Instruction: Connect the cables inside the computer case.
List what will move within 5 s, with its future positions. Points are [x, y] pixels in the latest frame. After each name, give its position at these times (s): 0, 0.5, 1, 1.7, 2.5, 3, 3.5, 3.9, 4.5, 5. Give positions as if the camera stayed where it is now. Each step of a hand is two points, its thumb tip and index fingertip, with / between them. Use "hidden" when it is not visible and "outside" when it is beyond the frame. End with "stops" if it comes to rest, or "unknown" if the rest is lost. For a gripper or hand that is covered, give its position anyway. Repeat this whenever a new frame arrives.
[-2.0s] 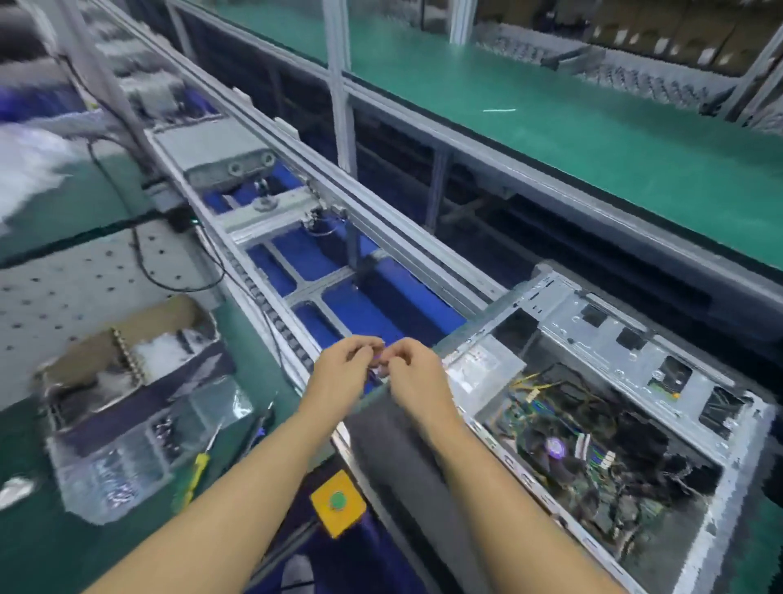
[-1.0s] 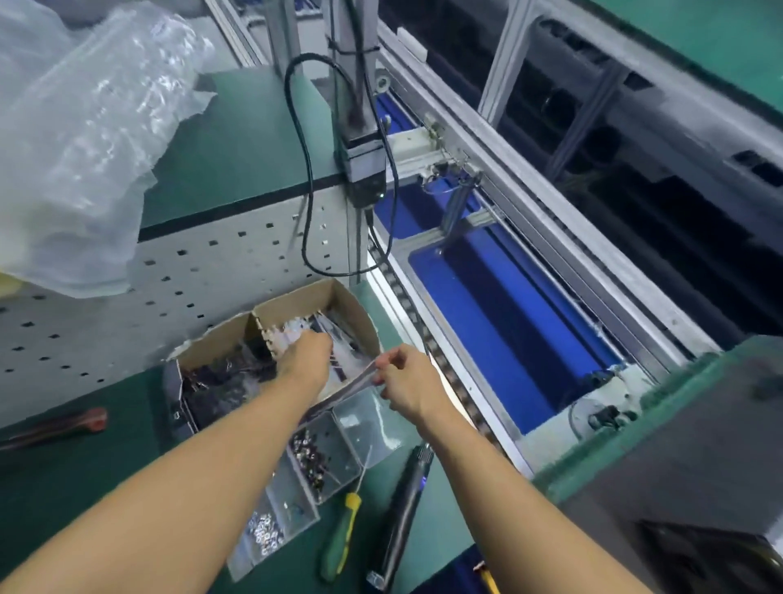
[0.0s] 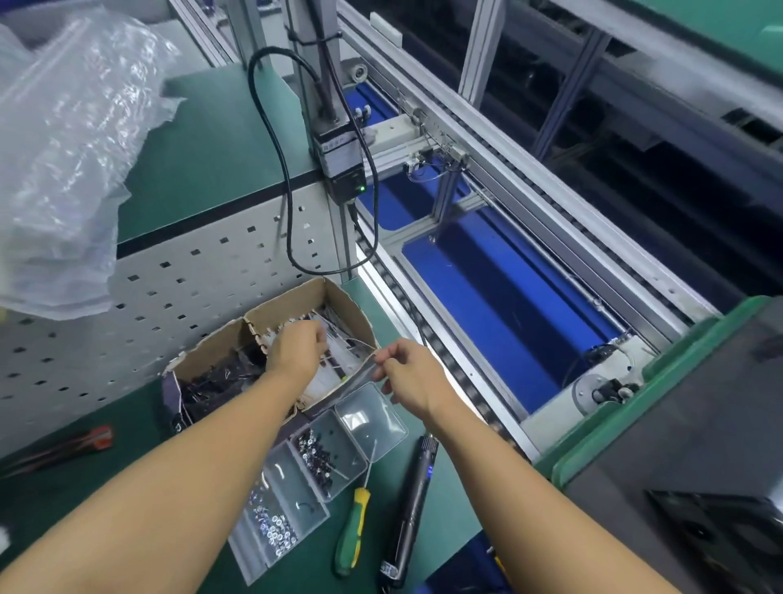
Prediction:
white zip tie: [343, 337] [517, 325] outside outside outside outside outside outside outside outside
left hand: [312, 346]/[320, 350] [476, 343]/[479, 342] outside outside outside outside outside outside outside outside
right hand: [395, 363]/[377, 362] [488, 338]/[497, 331] outside outside outside outside outside outside outside outside

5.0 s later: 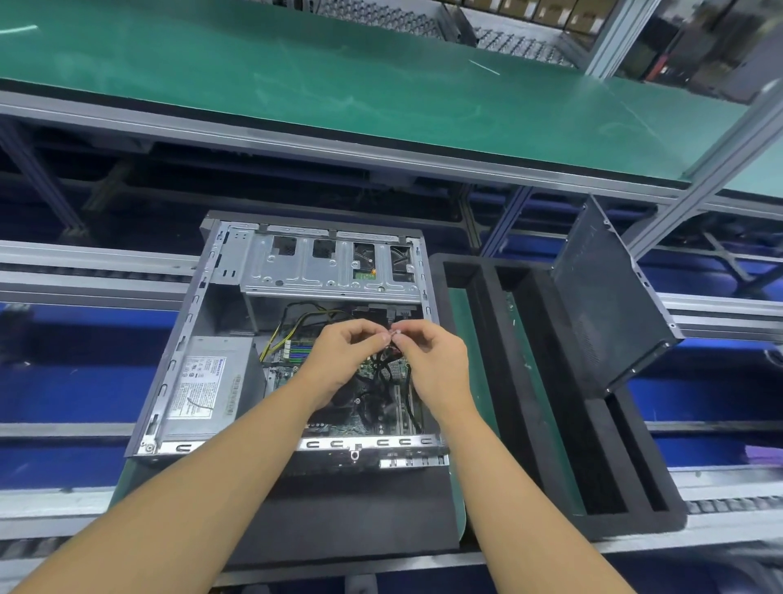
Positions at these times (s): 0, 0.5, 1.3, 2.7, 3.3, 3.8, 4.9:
white zip tie: [391, 334] [389, 342] [398, 344] [406, 343] [386, 347] hidden hidden
left hand: [388, 337]/[392, 336] [389, 343]/[387, 342] [395, 351]/[395, 341] [392, 354]/[383, 350] [396, 350]/[382, 344] [347, 328]/[346, 325] outside
right hand: [396, 334]/[391, 325] [392, 344]/[386, 336] [402, 343]/[404, 322] [446, 335]/[436, 328] [398, 375]/[400, 353] [386, 329]/[380, 328] outside

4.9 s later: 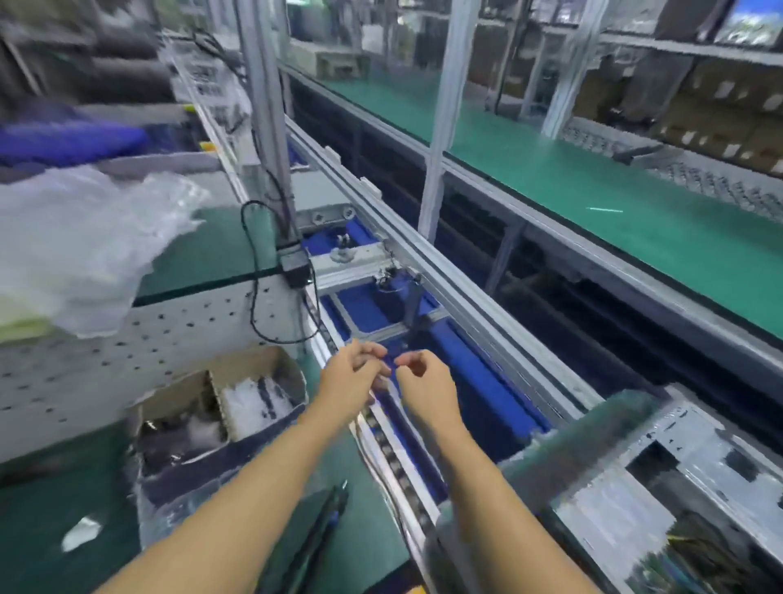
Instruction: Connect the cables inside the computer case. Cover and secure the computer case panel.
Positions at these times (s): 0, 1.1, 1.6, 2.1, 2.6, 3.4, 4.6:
clear plastic air cushion: [147, 227] [114, 219] [130, 211] [154, 217] [158, 224] [218, 237] outside
left hand: [372, 369]/[385, 358] [125, 276]/[125, 283] [154, 234]/[107, 245] [121, 263]/[116, 251] [127, 249]/[127, 251] [289, 344]/[281, 361] outside
right hand: [399, 372]/[394, 366] [211, 329]/[202, 319] [245, 332]/[238, 322] [241, 337]/[235, 327] [225, 315]/[222, 312] [295, 281]/[257, 340] outside

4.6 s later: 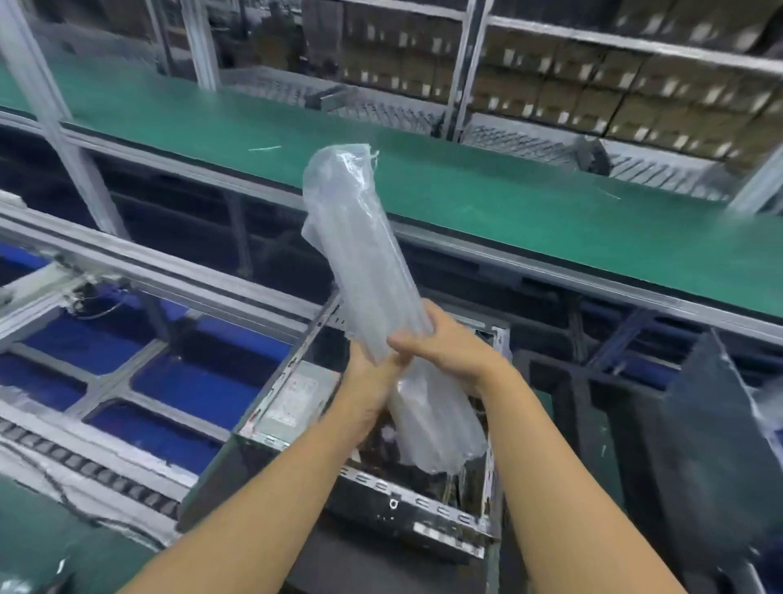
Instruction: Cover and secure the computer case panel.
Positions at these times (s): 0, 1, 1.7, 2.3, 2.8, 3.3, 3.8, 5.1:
clear plastic air cushion: [382, 300] [383, 385] [366, 406] [368, 426] [367, 422] [369, 425] [370, 407] [360, 386]
left hand: [419, 341]/[393, 323] [390, 331]/[344, 314] [349, 322]/[330, 338] [342, 348]/[337, 322] [340, 356]/[334, 358] [343, 353]/[344, 347] [377, 377]/[348, 361] [444, 409]/[454, 399]
right hand: [384, 338]/[396, 308] [392, 445]/[410, 414] [337, 360]/[352, 317] [341, 372]/[347, 342] [345, 369]/[342, 345] [342, 379]/[359, 343] [366, 434]/[388, 369] [440, 425]/[442, 412]

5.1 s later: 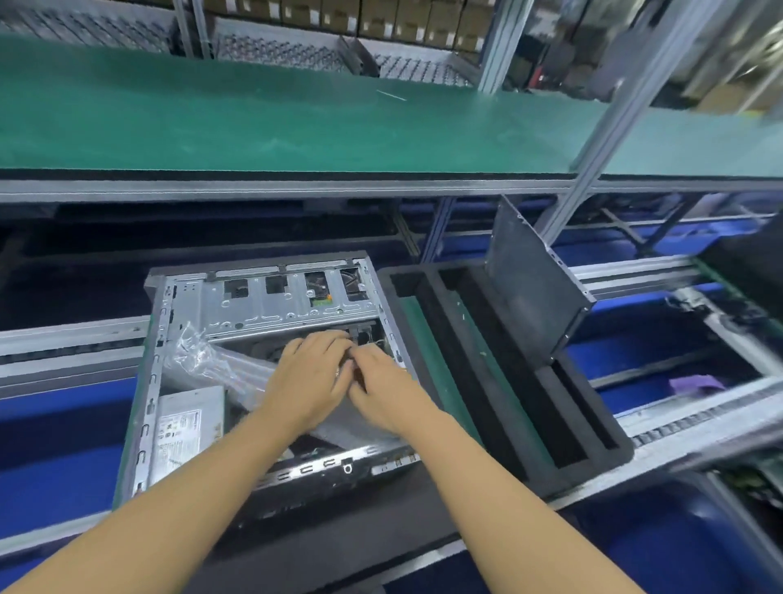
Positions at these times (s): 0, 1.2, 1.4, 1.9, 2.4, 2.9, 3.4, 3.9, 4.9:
clear plastic air cushion: [254, 386] [323, 401] [323, 401] [323, 401] [323, 401] hidden hidden hidden hidden
dark gray case side panel: [536, 284] [538, 267] [544, 232] [383, 239] [248, 341] [265, 371] [268, 367] [274, 379] [272, 378]
left hand: [349, 359]/[352, 344] [479, 306]/[489, 301] [513, 277]/[508, 279] [395, 196]/[404, 227] [286, 382]/[294, 365] [318, 453]/[359, 479] [191, 420]/[131, 396] [229, 458]/[160, 426] [239, 501]/[180, 400]
right hand: [351, 375]/[346, 362] [575, 291]/[571, 291] [597, 270]/[591, 269] [490, 299]/[469, 268] [417, 391]/[374, 363] [402, 437]/[377, 387] [352, 414]/[368, 368] [362, 430]/[377, 382] [331, 471]/[347, 370]

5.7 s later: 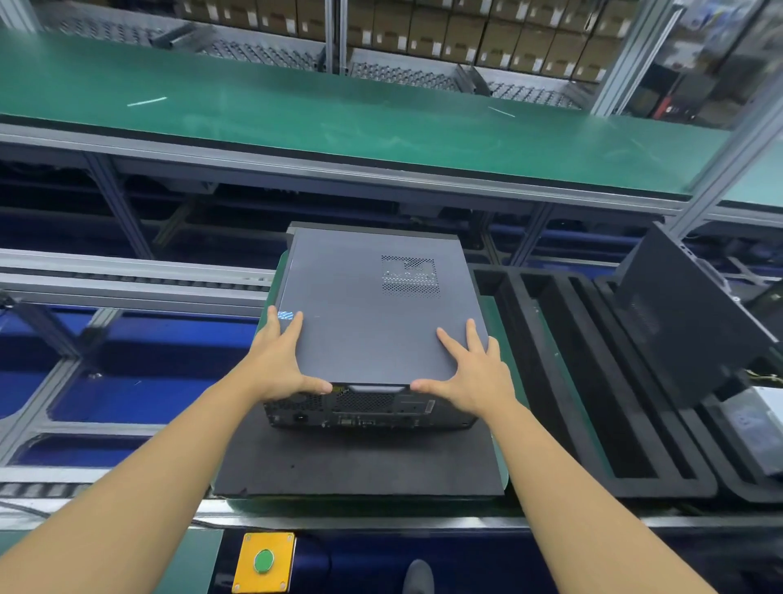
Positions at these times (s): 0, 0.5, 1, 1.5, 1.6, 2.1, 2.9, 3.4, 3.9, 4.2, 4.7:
dark gray case side panel: [374, 306] [375, 312] [173, 395] stops
left hand: [333, 389]/[294, 310] [332, 387]/[295, 315] [255, 362]/[263, 364] [75, 552]/[83, 543] outside outside outside outside outside outside outside
right hand: [411, 380]/[442, 326] [414, 382]/[441, 329] [318, 368]/[323, 353] [120, 511]/[103, 491] [91, 551]/[74, 531] outside outside outside outside outside/[98, 589] outside

